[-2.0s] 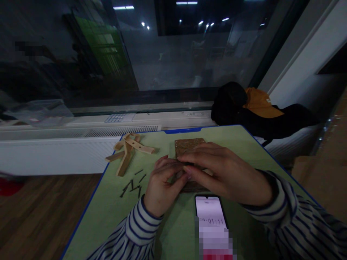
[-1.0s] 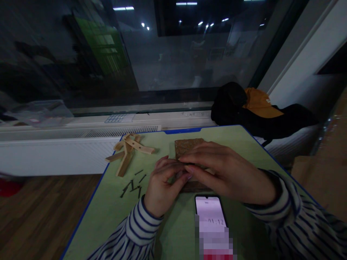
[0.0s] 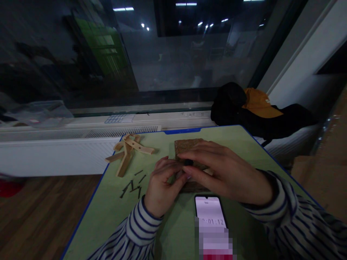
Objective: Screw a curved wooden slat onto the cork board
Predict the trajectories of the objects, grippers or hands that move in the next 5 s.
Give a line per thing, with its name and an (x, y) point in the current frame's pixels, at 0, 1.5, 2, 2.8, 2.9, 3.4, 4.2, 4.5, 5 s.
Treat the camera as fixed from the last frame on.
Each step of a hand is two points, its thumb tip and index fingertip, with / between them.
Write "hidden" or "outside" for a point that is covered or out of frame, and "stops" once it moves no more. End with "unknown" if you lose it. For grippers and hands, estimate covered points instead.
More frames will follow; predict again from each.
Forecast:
left hand: (187, 173)/(188, 170) (187, 174)/(191, 171) (184, 180)/(186, 165) (184, 179)/(186, 166) (184, 178)/(186, 166) (188, 176)/(186, 162) (188, 173)/(193, 169) (189, 173)/(190, 167) (188, 172)/(191, 171)
right hand: (186, 172)/(178, 162) (186, 170)/(181, 163) (185, 169)/(182, 161) (186, 168)/(185, 160) (186, 168)/(185, 160) (186, 167)/(183, 160) stops

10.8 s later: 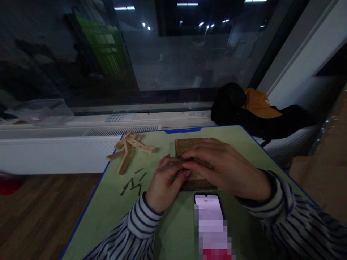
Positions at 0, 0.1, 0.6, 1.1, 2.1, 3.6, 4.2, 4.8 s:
left hand: (187, 172)/(192, 167) (187, 171)/(192, 167) (185, 171)/(188, 168) (187, 172)/(191, 168) (187, 173)/(190, 167) (184, 177)/(186, 164) (185, 178)/(186, 164) (186, 177)/(184, 160)

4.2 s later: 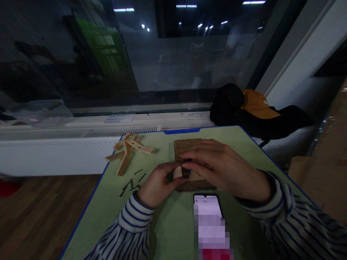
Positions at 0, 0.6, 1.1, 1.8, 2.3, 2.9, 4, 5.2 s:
left hand: (184, 179)/(185, 164) (186, 177)/(184, 161) (186, 171)/(185, 166) stops

